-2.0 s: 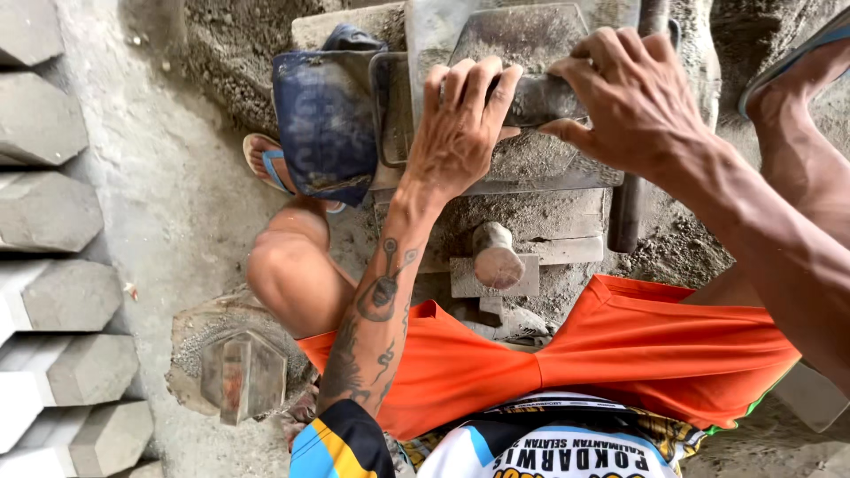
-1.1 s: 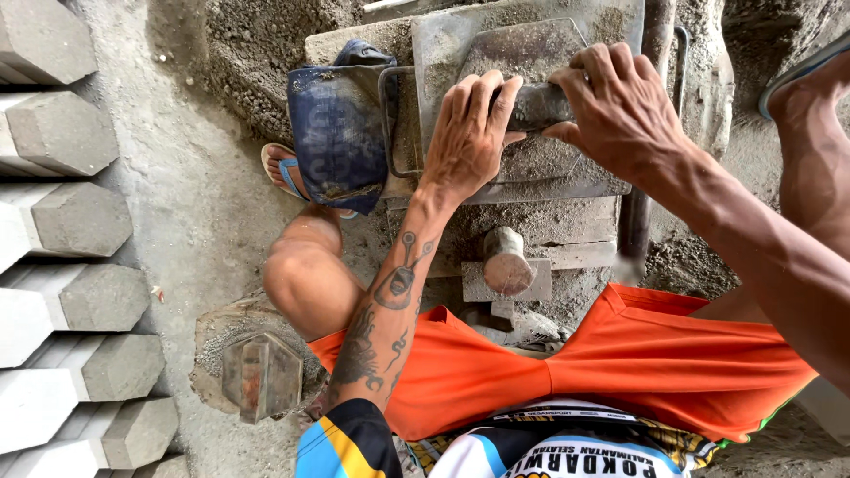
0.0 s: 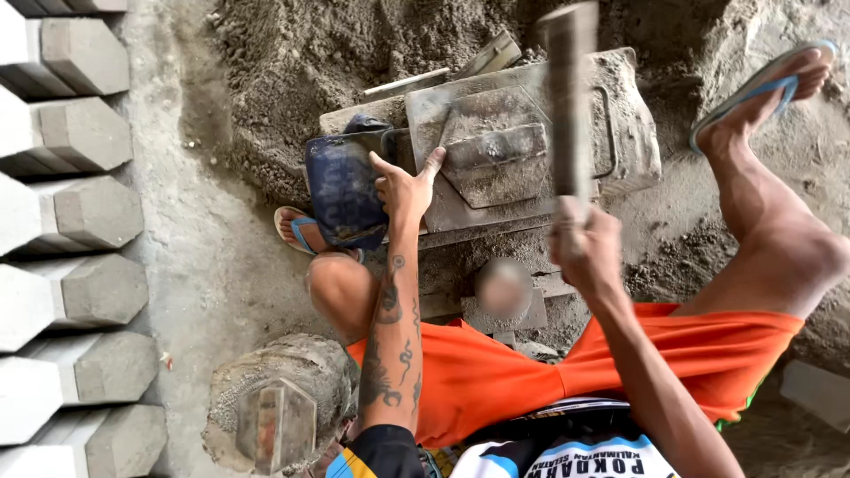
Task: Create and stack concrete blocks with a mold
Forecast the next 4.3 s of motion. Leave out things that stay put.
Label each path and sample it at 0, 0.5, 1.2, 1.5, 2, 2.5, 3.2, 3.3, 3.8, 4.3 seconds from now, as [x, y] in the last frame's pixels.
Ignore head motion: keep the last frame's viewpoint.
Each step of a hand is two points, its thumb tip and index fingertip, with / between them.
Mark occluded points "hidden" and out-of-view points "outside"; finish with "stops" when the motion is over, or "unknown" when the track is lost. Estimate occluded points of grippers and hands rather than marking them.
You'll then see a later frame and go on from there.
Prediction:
heavy metal rod: [571, 133] [545, 169] [539, 171] [605, 93] [527, 157] [621, 97] [540, 176] [550, 160] [524, 168] [535, 191]
left hand: [441, 149]/[368, 153] [444, 145]/[376, 150] [447, 146]/[371, 154] [393, 132]/[390, 165] [385, 135]/[394, 164] [441, 145]/[371, 149] [442, 147]/[374, 151] [443, 144]/[377, 151] stops
right hand: [564, 196]/[549, 231] [555, 180]/[548, 232] [542, 185]/[545, 231] [625, 91]/[594, 180] [541, 191]/[535, 245] [570, 173]/[550, 221] [544, 175]/[548, 224] [551, 149]/[551, 200] [532, 194]/[532, 244] [539, 216]/[537, 261]

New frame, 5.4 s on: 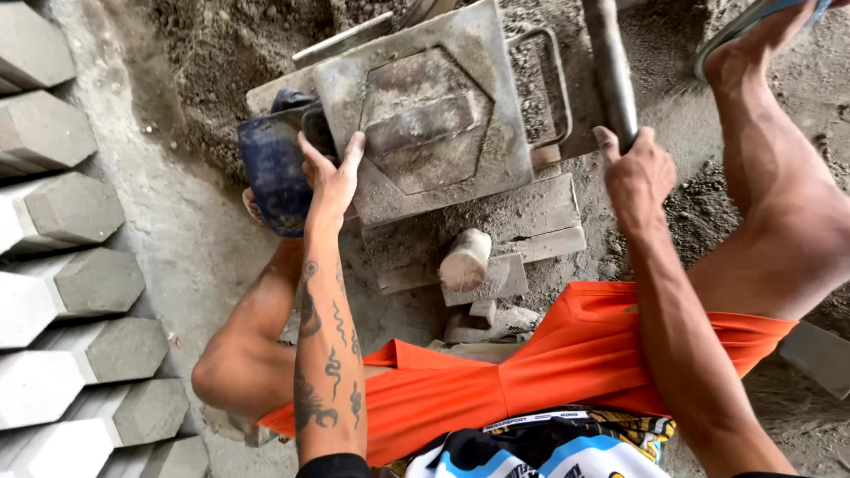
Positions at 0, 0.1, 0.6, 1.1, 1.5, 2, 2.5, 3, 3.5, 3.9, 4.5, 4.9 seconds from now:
hexagonal press lid with handle: [422, 122] [422, 122] [443, 149] [452, 276] [456, 265] [439, 276] stops
square metal mold with side handles: [425, 122] [426, 124] [450, 154] [460, 262] [464, 250] [477, 238] [426, 208] stops
heavy metal rod: [611, 73] [615, 71] [579, 80] stops
flat rectangular metal scraper: hidden hidden hidden hidden hidden hidden hidden [827, 338] outside outside [459, 145] [416, 5]
left hand: [357, 132]/[299, 133] [347, 132]/[299, 137] [330, 193]/[361, 224] [342, 266]/[377, 290] [355, 248]/[377, 280] [388, 246]/[402, 259] [498, 183]/[495, 210] [790, 339]/[752, 334] [766, 327]/[728, 329] outside [254, 100]/[294, 105] [216, 75]/[272, 73]
right hand: [601, 131]/[629, 148] [609, 130]/[642, 139] [333, 192]/[330, 153] [554, 185]/[556, 192] [568, 186]/[567, 196] [550, 204]/[548, 211] [588, 186]/[580, 169] [825, 341]/outside outside outside [472, 138]/[472, 147] outside/[437, 3]

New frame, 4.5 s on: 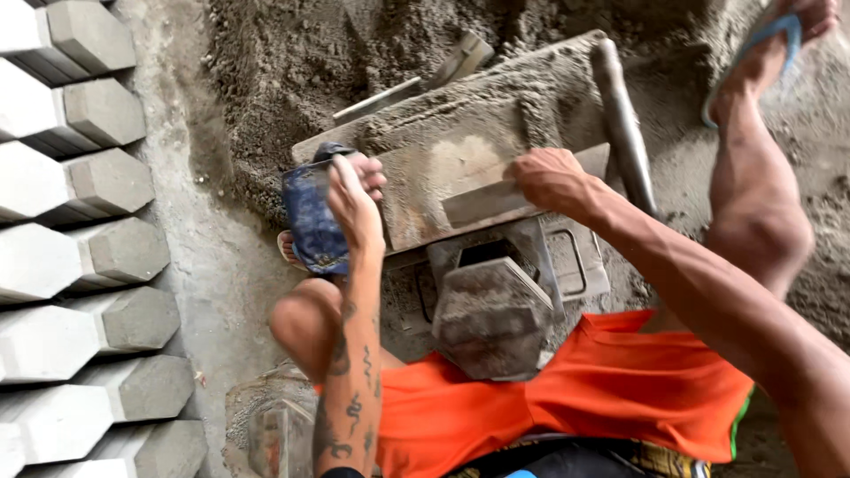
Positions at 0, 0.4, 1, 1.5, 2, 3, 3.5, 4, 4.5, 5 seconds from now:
flat rectangular metal scraper: [511, 193] [473, 72] [425, 103] [466, 104] [521, 39] [575, 112] [581, 113] [526, 76] [448, 116] [448, 47]
left hand: [337, 156]/[367, 159] [308, 135]/[351, 132] [288, 148]/[327, 141] [305, 141]/[343, 134] [338, 135]/[367, 134] [388, 140]/[393, 148] [409, 144]/[405, 149] [345, 145]/[355, 159] [321, 214]/[322, 227] [343, 200]/[333, 200]
right hand: [524, 186]/[524, 195] [487, 57]/[492, 70] [420, 87]/[436, 101] [473, 89]/[476, 97] [526, 32]/[541, 42] [580, 101]/[584, 110] [591, 100]/[599, 113] [550, 75]/[552, 76] [454, 102]/[465, 114] [469, 26]/[461, 52]

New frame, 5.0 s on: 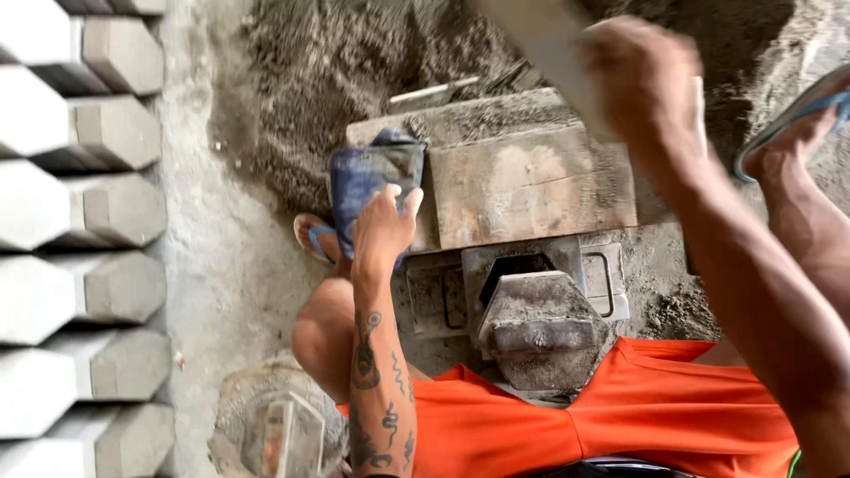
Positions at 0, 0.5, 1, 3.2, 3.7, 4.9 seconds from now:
hexagonal press lid with handle: [542, 335] [542, 335] [542, 335] [392, 203] [370, 169] [350, 191]
flat rectangular metal scraper: [571, 56] outside outside hidden hidden hidden
fresh hexagonal concrete block: [529, 283] [529, 283] [529, 283] [529, 283] [529, 283] [529, 320]
left hand: [417, 191]/[396, 190] [633, 213]/[637, 217] outside [417, 207]/[375, 191] [391, 176]/[355, 173] [437, 311]/[496, 301]
right hand: [603, 40]/[581, 64] outside outside [421, 187]/[423, 185] [413, 154]/[364, 153] [582, 269]/[536, 282]

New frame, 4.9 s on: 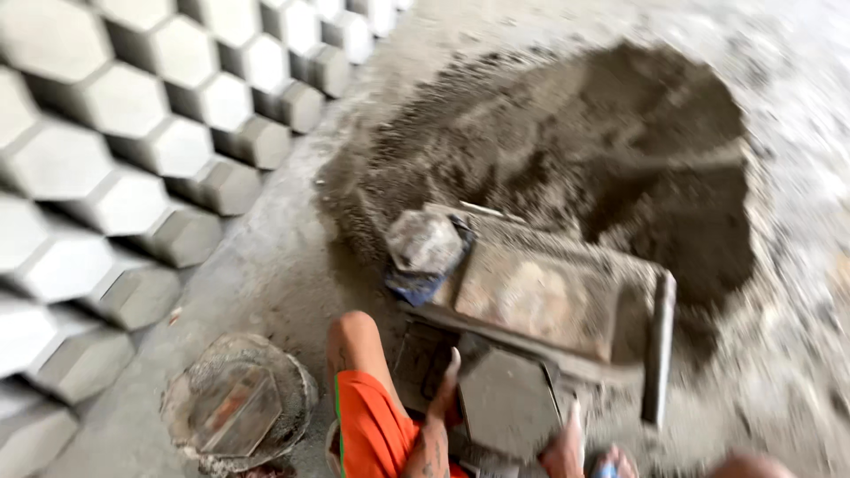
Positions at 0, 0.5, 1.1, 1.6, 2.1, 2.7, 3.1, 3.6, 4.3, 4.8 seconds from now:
fresh hexagonal concrete block: [509, 404] outside hidden hidden hidden hidden hidden hidden hidden hidden

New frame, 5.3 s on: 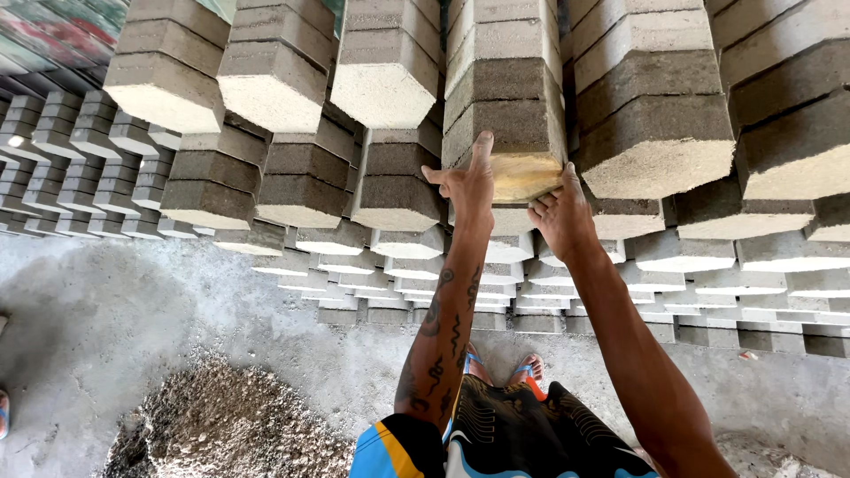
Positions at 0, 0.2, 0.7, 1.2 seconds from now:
thin hexagonal base plate: [518, 178] [518, 178] [516, 178] [512, 251]
left hand: [487, 137]/[426, 171] [489, 135]/[426, 168] [492, 134]/[430, 171] [431, 246]/[434, 220]
right hand: [576, 159]/[549, 185] [576, 158]/[549, 185] [576, 157]/[550, 185] [592, 229]/[560, 213]

